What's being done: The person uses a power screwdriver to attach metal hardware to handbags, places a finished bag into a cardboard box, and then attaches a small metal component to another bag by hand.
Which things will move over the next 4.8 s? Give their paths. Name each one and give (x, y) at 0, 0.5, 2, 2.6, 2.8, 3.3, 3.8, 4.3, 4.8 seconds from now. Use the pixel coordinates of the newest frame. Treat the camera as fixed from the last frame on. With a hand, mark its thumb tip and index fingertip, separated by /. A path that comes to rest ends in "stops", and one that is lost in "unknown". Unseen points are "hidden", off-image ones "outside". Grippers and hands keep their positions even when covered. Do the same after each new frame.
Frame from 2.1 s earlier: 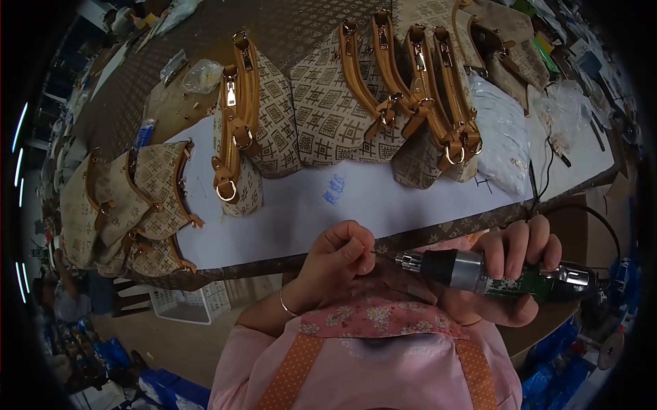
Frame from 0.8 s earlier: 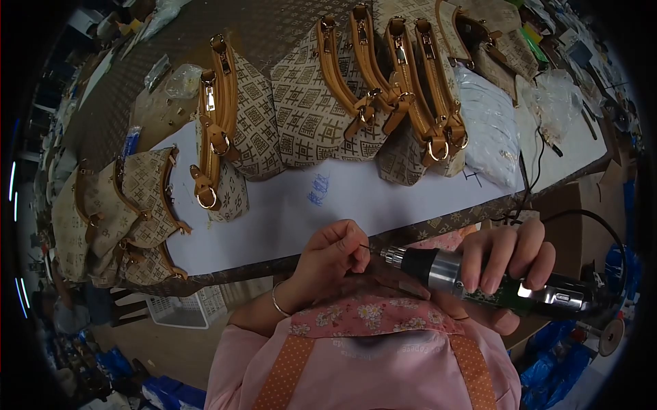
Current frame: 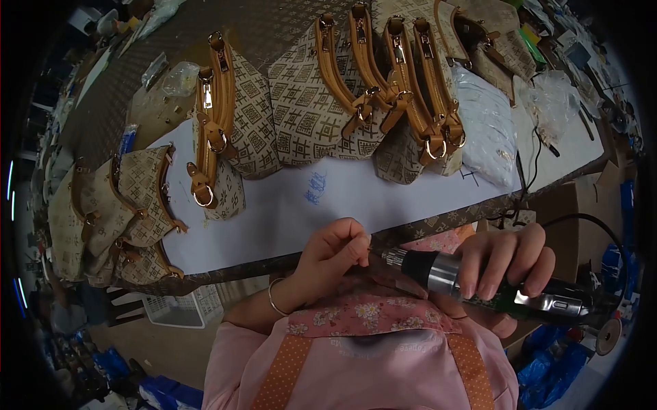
electric screwdriver: (483, 283) (505, 290) (491, 266) (483, 266) (483, 266) (499, 273) (506, 278) (481, 288) (491, 291)
diamond-patterned handbag with tan trim: (316, 102) (316, 102) (330, 122) (329, 122) (328, 120) (331, 121) (326, 148) stops
left hand: (364, 240)/(366, 248) (354, 132)/(365, 78) (370, 172)/(382, 169) (369, 172)/(381, 168) (368, 171)/(380, 169) (373, 173)/(386, 165) (200, 235)/(201, 221) (184, 202)/(180, 205) (177, 204)/(174, 207)
right hand: (496, 332)/(527, 292) (523, 338)/(555, 305) (510, 331)/(554, 306) (502, 336)/(540, 309) (501, 333)/(538, 307) (512, 342)/(555, 318) (513, 358)/(553, 331) (491, 365)/(540, 339) (516, 341)/(551, 316)

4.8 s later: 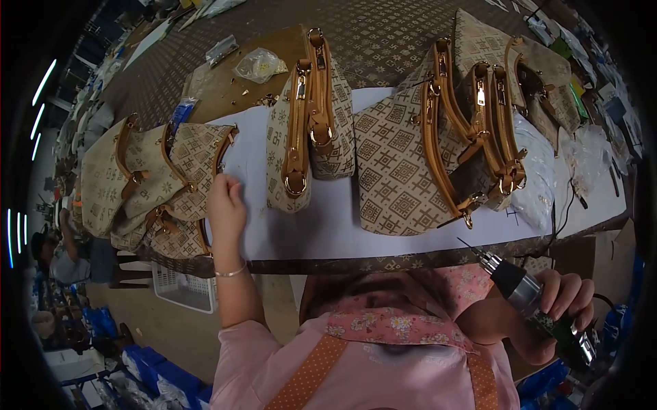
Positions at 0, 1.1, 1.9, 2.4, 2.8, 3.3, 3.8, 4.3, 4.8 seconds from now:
electric screwdriver: (535, 305) (505, 282) (504, 286) (503, 291) (507, 290) (519, 298) (525, 303) (514, 315) (491, 319)
diamond-patterned handbag with tan trim: (328, 108) (328, 108) (328, 108) (328, 108) (328, 108) (329, 105) (330, 128) (340, 154) (339, 157)
cream flower-patterned handbag: (291, 141) (291, 141) (291, 141) (291, 141) (291, 141) (262, 145) (269, 145) stops
left hand: (239, 186)/(235, 189) (392, 258)/(391, 252) (396, 258)/(393, 251) (397, 257)/(396, 250) (383, 225)/(370, 193) (344, 155)/(309, 118) (349, 172)/(327, 157) (373, 255)/(377, 207) (367, 225)/(379, 210)
right hand: (550, 345)/(575, 328) (536, 307)/(555, 272) (532, 312)/(554, 277) (519, 327)/(548, 294) (526, 322)/(554, 292) (538, 326)/(565, 296) (543, 335)/(573, 305) (535, 366)/(575, 334) (507, 381)/(552, 356)

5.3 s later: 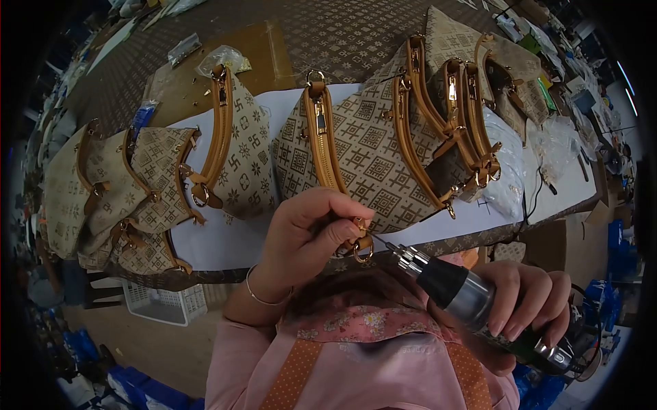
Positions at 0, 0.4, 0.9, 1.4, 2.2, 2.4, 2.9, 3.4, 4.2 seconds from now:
electric screwdriver: (483, 310) (475, 313) (475, 313) (474, 312) (534, 322) (525, 315) (508, 306) (502, 315) (446, 292)
diamond-patterned handbag with tan trim: (313, 154) (314, 154) (315, 154) (315, 154) (333, 169) stops
left hand: (355, 227)/(366, 215) (355, 224)/(366, 212) (356, 223)/(366, 214) (358, 223)/(368, 215) (407, 234)/(423, 206) (382, 268)/(395, 242) (209, 216)/(206, 211) (217, 217)/(217, 211) (311, 269)/(308, 267)
right hand: (506, 361)/(540, 340) (487, 370)/(531, 351) (481, 371)/(523, 350) (478, 378)/(521, 355) (555, 366)/(575, 350) (552, 354)/(573, 334) (530, 354)/(558, 326) (522, 358)/(547, 334) (484, 324)/(516, 276)

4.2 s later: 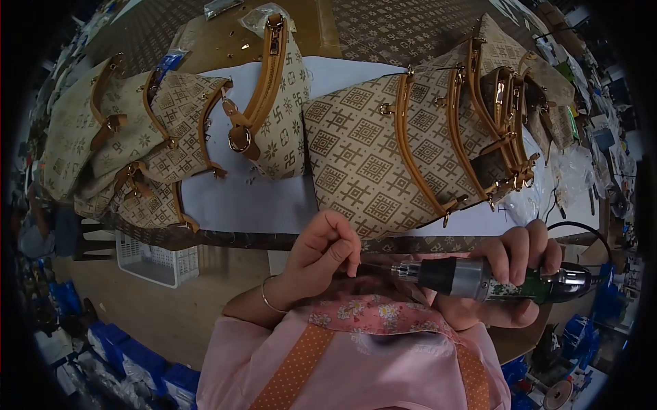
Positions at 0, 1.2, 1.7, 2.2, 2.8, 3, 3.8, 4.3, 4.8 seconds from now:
electric screwdriver: (493, 280) (492, 280) (507, 279) (447, 231) (429, 227) (425, 226) (418, 239) (594, 274) (543, 160)
cream flower-patterned handbag: (275, 102) (275, 102) (279, 110) (274, 92) (276, 91) (277, 91) (283, 91) (279, 104) (294, 99)
left hand: (349, 242)/(346, 239) (324, 242)/(329, 228) (226, 104)/(248, 91) (238, 117)/(250, 107) (241, 118)/(250, 108) (243, 120)/(250, 110) (250, 123)/(259, 115) (237, 140)/(249, 98) (389, 243)/(359, 140)
right hand: (527, 312)/(552, 273) (509, 323)/(542, 282) (505, 387)/(579, 334) (353, 349)/(495, 318) (310, 334)/(435, 307) (293, 325)/(412, 303) (357, 346)/(417, 334) (621, 285)/(629, 266) (543, 175)/(558, 160)

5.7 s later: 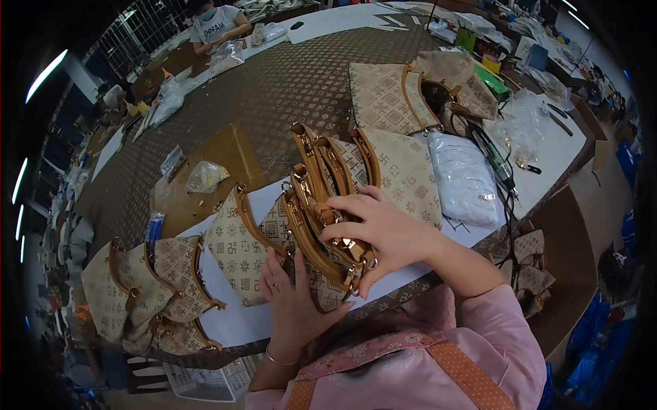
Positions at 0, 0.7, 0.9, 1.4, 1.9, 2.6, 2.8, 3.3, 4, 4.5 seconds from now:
diamond-patterned handbag with tan trim: (316, 220) (302, 205) (403, 175) hidden hidden hidden hidden hidden hidden hidden
diamond-patterned handbag with tan trim: (303, 251) (286, 211) (381, 166) hidden hidden hidden hidden hidden hidden hidden
cream flower-patterned handbag: (241, 248) (302, 232) (497, 201) hidden hidden hidden hidden hidden hidden hidden
patterned handbag with tan zipper top: (313, 169) (315, 168) (428, 112) hidden hidden hidden hidden hidden hidden hidden
patterned handbag with tan zipper top: (339, 174) (363, 181) (478, 162) hidden hidden hidden hidden hidden hidden hidden
cream flower-patterned handbag: (398, 176) (412, 209) (506, 205) hidden hidden hidden hidden hidden hidden hidden
beige handbag with gold rings: (388, 97) (388, 97) (388, 97) (388, 97) (388, 97) (388, 97) (388, 97) (391, 96) (354, 91) (246, 227)
left hand: (339, 302)/(299, 253) (339, 301)/(328, 302) (449, 325)/(452, 333) (581, 330)/(601, 314) (538, 406)/(566, 392) outside outside (137, 397)/(119, 384) (136, 341)/(116, 320) (267, 254)/(260, 228)
right hand: (365, 295)/(332, 235) (370, 307)/(371, 289) (481, 335)/(501, 322) (570, 289)/(587, 289) (514, 307)/(513, 306) (502, 256)/(504, 254) (456, 212)/(458, 209) (396, 92)/(419, 90) (377, 86)/(377, 72) (280, 219)/(261, 220)

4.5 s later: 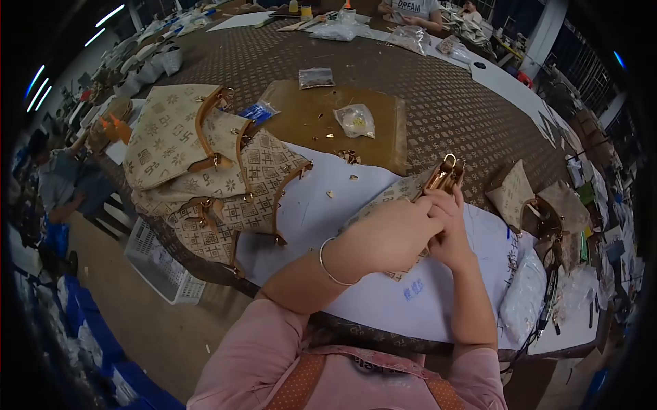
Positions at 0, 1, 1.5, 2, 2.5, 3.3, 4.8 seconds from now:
beige handbag with gold rings: (395, 205) (423, 197) stops
beige handbag with gold rings: (455, 182) (469, 198) (473, 197) (470, 199) (466, 204) (470, 206) (467, 197)
left hand: (420, 252)/(434, 227) (458, 217)/(464, 209) (455, 213)/(461, 202) (455, 210)/(459, 201) (463, 201)/(458, 202) (453, 204)/(458, 199) (359, 161)/(356, 154)
right hand: (429, 226)/(422, 215) (468, 222)/(470, 209) (470, 212)/(474, 206) (467, 212)/(470, 203) (462, 217)/(459, 211) (470, 207)/(459, 205) (461, 214)/(458, 217)

